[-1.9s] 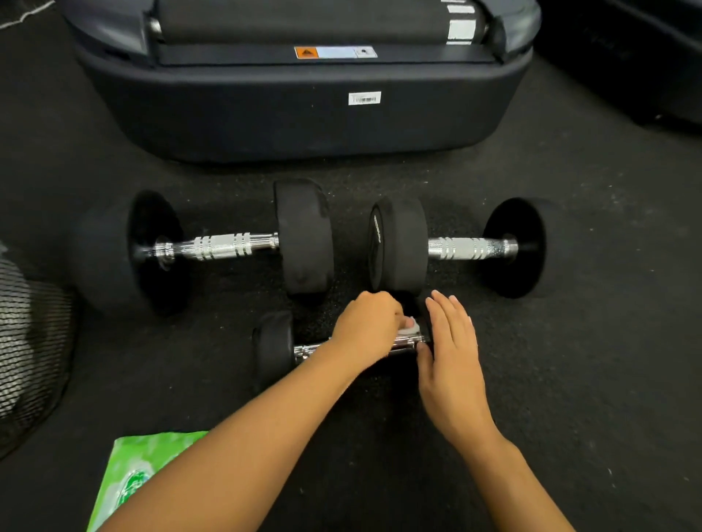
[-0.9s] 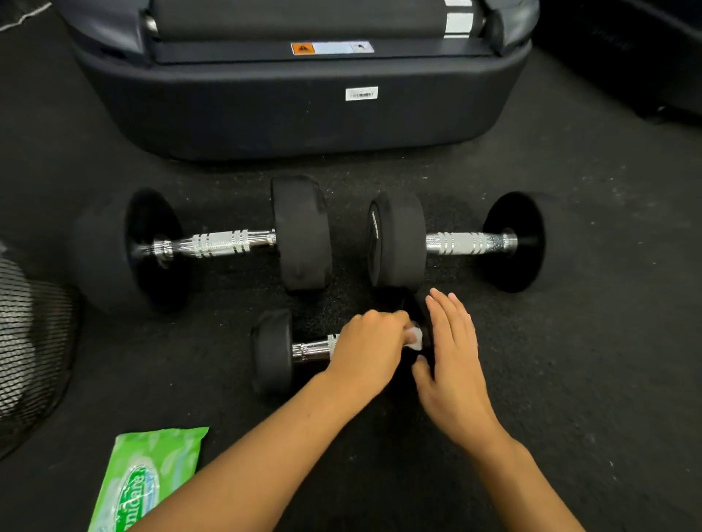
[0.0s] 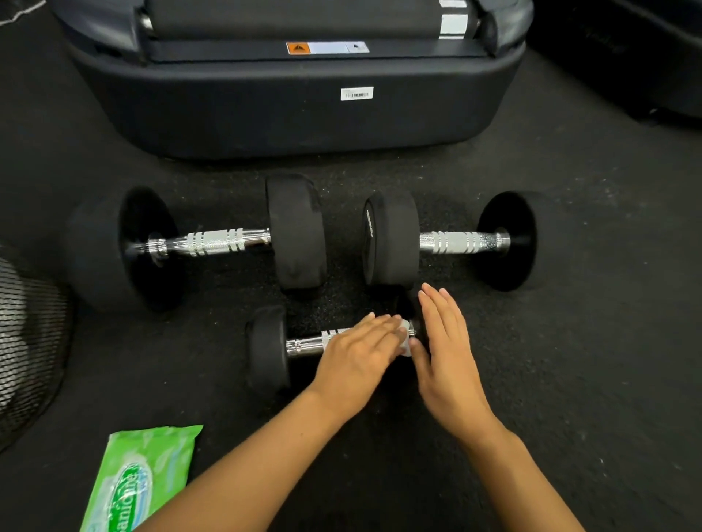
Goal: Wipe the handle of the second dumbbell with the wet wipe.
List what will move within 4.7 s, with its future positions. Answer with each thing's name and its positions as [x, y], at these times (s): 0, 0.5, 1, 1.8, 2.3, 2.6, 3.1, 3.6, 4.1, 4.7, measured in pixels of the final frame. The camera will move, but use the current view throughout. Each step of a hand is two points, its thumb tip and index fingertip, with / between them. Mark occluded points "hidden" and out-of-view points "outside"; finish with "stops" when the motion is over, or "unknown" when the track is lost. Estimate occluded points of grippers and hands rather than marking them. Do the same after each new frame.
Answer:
white wet wipe: [405, 338] [408, 332] [406, 338] [393, 330] [405, 338] [402, 341] [401, 340] [388, 343] [362, 333] [299, 337]
left hand: [395, 345]/[397, 328] [396, 343]/[403, 332] [404, 342]/[404, 333] [383, 325]/[389, 318] [398, 345]/[401, 325] [392, 341]/[399, 323] [391, 345]/[400, 326] [380, 348]/[392, 316] [306, 372]/[291, 308] [306, 389]/[290, 304]
right hand: [410, 335]/[420, 289] [417, 329]/[421, 289] [416, 330]/[421, 290] [414, 329]/[419, 289] [415, 326]/[419, 289] [414, 327]/[416, 289] [414, 328]/[418, 289] [394, 344]/[395, 312] [360, 344]/[346, 349] [309, 348]/[301, 333]

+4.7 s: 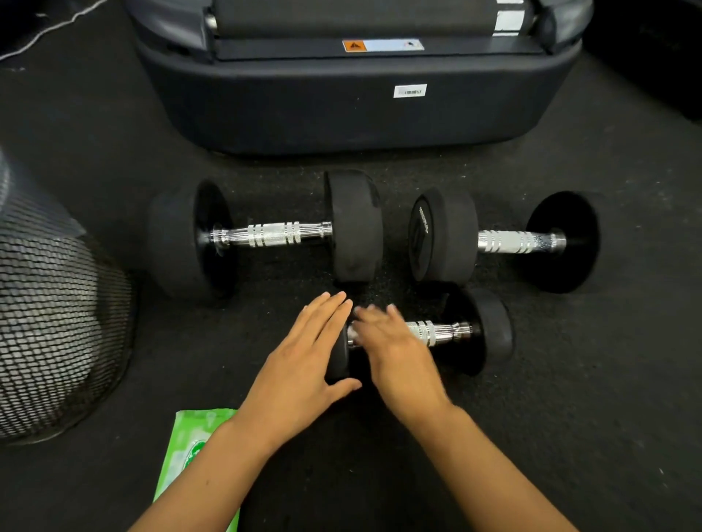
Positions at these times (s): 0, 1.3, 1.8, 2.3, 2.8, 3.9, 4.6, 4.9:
white wet wipe: [354, 329] [357, 327] [380, 331] [355, 337] [354, 334] [381, 333] [383, 330] [386, 349]
right hand: [366, 340]/[355, 326] [364, 327]/[364, 336] [397, 338]/[379, 325] [371, 356]/[361, 328] [363, 362]/[357, 327] [402, 351]/[381, 326] [406, 347]/[384, 321] [395, 361]/[378, 337]

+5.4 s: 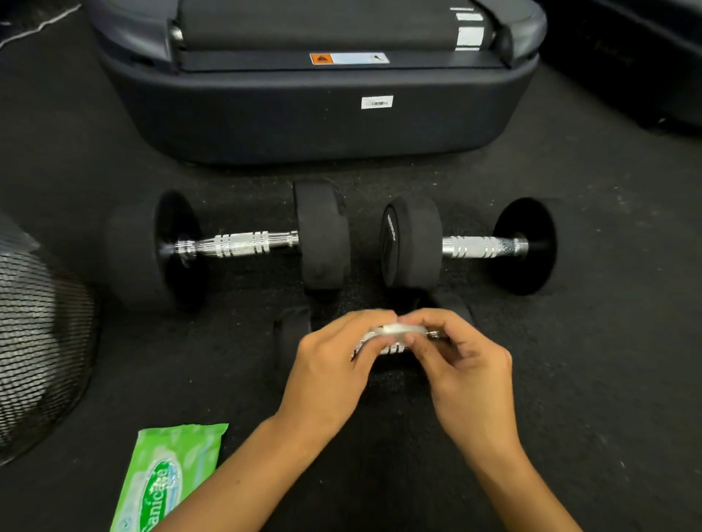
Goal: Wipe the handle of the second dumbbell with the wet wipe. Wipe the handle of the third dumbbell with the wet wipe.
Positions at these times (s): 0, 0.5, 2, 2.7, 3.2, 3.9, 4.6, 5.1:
white wet wipe: [392, 331] [390, 342] [427, 339] [429, 336] [416, 339] [489, 210] [437, 243] [437, 249]
left hand: [388, 333]/[392, 308] [386, 362]/[385, 351] [425, 347]/[424, 330] [436, 329]/[429, 336] [423, 339]/[427, 313] [471, 229]/[469, 170] [456, 250]/[438, 201] [449, 258]/[441, 201]
right hand: [405, 335]/[400, 317] [449, 320]/[452, 289] [442, 328]/[450, 290] [441, 325]/[450, 288] [437, 326]/[446, 287] [501, 209]/[501, 199] [451, 248]/[435, 245] [450, 252]/[433, 244]

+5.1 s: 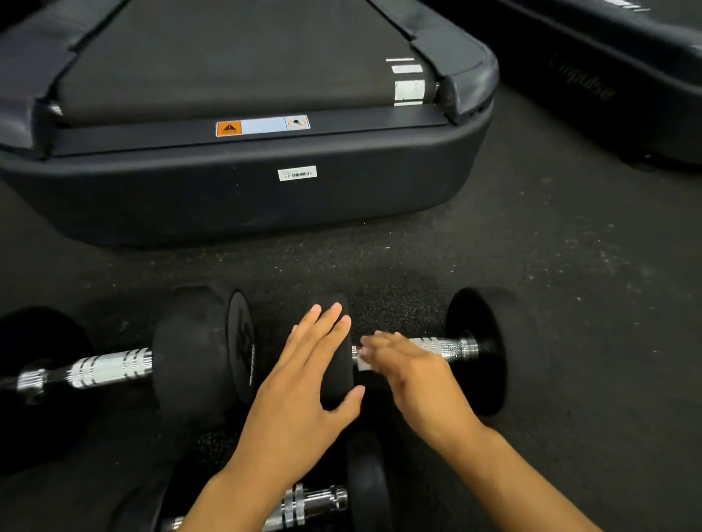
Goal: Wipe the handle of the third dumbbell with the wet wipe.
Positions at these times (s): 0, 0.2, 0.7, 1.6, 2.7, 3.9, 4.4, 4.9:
white wet wipe: [363, 360] [356, 348] [362, 346] [372, 342] hidden [369, 343] [369, 343] [373, 348]
left hand: [364, 390]/[352, 314] [363, 390]/[353, 315] [363, 387]/[361, 316] [366, 386]/[364, 315] [367, 380]/[366, 309] [367, 395]/[363, 320] stops
right hand: [378, 365]/[360, 350] [370, 359]/[355, 338] [381, 355]/[354, 336] [385, 338]/[360, 331] [381, 362]/[360, 343] [388, 343]/[375, 340] [385, 335]/[371, 340] [405, 362]/[376, 338]

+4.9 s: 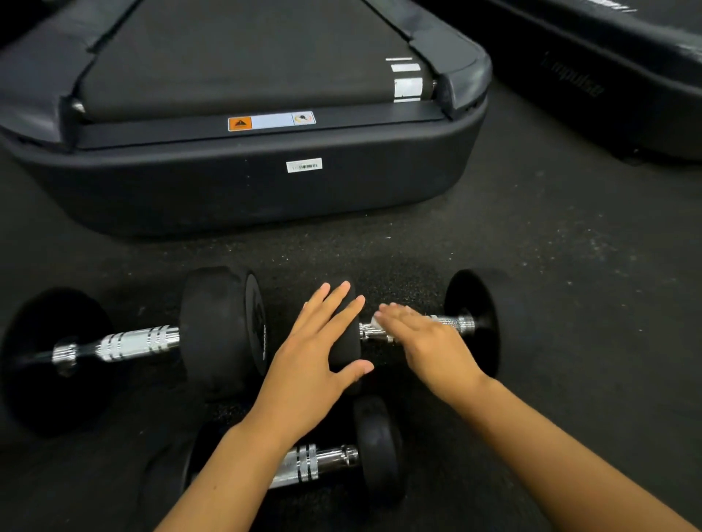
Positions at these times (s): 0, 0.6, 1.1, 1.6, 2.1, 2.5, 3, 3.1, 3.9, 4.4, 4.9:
white wet wipe: [377, 324] [376, 327] [374, 330] [411, 319] [418, 325] [422, 329] [420, 317] [425, 326] [432, 326] [432, 321] [431, 317]
left hand: [375, 362]/[369, 290] [374, 364]/[368, 292] [375, 363]/[369, 292] [402, 332]/[393, 277] [416, 316]/[423, 300] [417, 343]/[422, 334] [420, 322]/[417, 330] [421, 349]/[429, 337] [428, 331]/[430, 332] [425, 310]/[427, 314] [429, 308]/[425, 313]
right hand: [406, 334]/[380, 315] [402, 340]/[376, 321] [400, 336]/[377, 320] [420, 321]/[411, 305] [472, 305]/[475, 269] [472, 312]/[475, 274] [477, 314]/[478, 274] [477, 313]/[477, 275] [479, 308]/[477, 274] stops

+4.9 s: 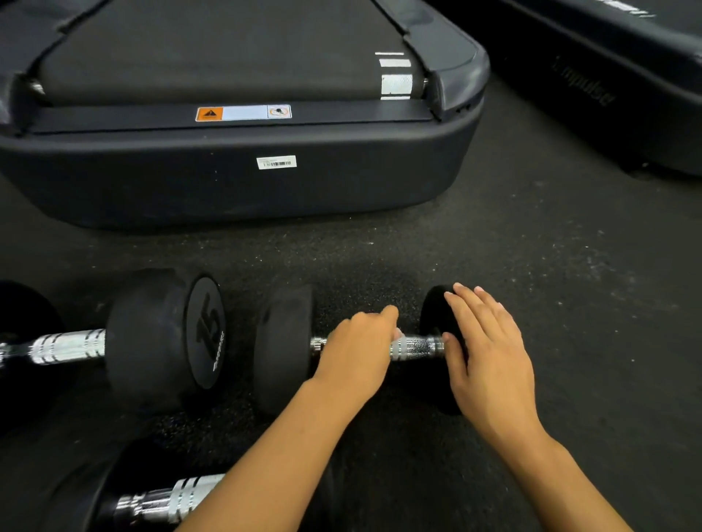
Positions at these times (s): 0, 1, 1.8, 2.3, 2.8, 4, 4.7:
white wet wipe: [398, 337] hidden [402, 340] [387, 338] [392, 345] [342, 336] [324, 351]
left hand: [397, 327]/[391, 332] [386, 386]/[395, 357] [384, 341]/[403, 329] [382, 334]/[384, 328] [389, 353]/[391, 348] [324, 370]/[316, 296] [328, 365]/[318, 295]
right hand: [450, 329]/[450, 291] [449, 332]/[449, 292] [451, 331]/[450, 293] [450, 333]/[450, 293] [450, 332]/[450, 293] [360, 346]/[345, 321] [344, 365]/[327, 340]

